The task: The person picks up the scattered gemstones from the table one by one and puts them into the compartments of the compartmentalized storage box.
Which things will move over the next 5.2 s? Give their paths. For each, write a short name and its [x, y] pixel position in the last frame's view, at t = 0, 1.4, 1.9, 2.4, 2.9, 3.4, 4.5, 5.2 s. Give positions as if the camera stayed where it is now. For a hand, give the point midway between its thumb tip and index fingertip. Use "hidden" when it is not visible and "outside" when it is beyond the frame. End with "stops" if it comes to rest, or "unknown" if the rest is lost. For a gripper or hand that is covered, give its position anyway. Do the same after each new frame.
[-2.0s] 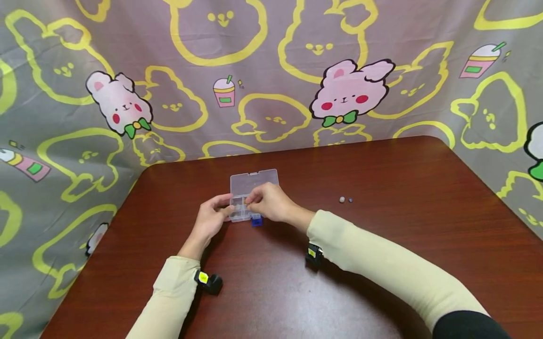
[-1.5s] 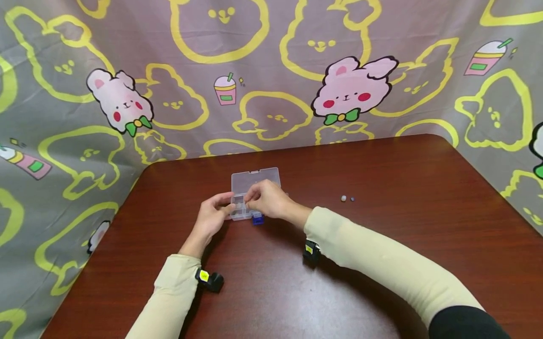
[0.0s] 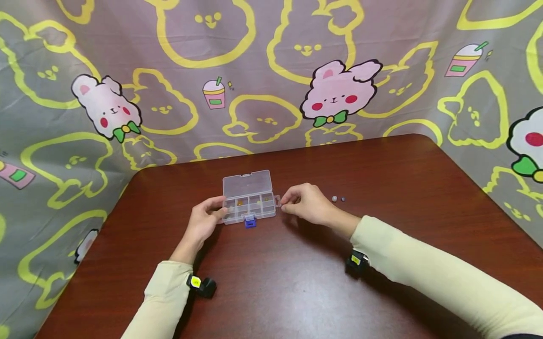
right hand: [282, 207] [349, 203] [346, 201] [344, 201] [343, 201] [343, 201] [345, 201] [338, 206]

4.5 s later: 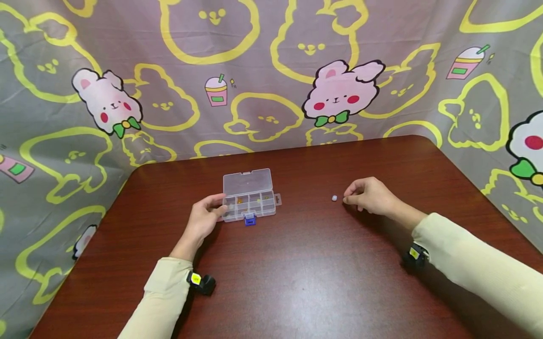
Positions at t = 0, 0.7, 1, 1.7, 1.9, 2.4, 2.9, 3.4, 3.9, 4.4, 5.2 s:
small blue gemstone: [344, 200] [337, 203] [330, 205] [308, 206] [302, 205] [285, 206] hidden hidden hidden hidden hidden
right hand: [346, 201] [338, 205] [330, 207] [309, 209] [303, 208] [285, 208] [272, 207] [262, 204] [253, 204] [252, 205] [265, 203]

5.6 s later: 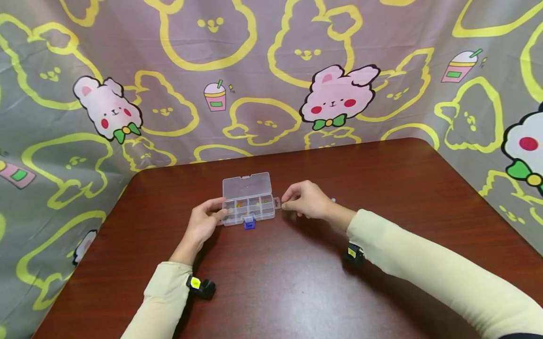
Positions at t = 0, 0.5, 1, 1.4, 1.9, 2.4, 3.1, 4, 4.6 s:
pale gray-white gemstone: [333, 200] [333, 200] [333, 200] [333, 200] [333, 200] [334, 201] [331, 201] [322, 201] [303, 202]
right hand: [283, 206] [306, 209] [326, 208] [336, 206] [337, 201] [334, 202] [331, 202] [321, 202] [302, 204]

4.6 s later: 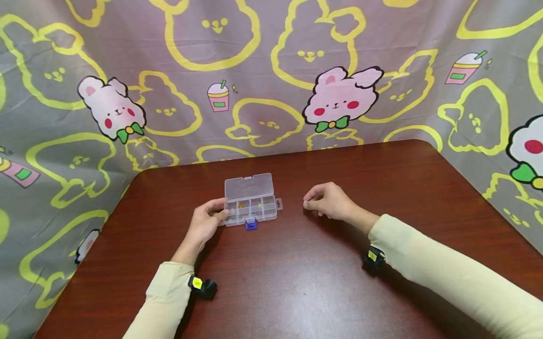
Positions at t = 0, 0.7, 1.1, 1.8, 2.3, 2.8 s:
pale gray-white gemstone: [305, 203] [283, 205] [273, 206] hidden hidden hidden
right hand: [305, 205] [282, 207] [272, 207] [263, 209] stops

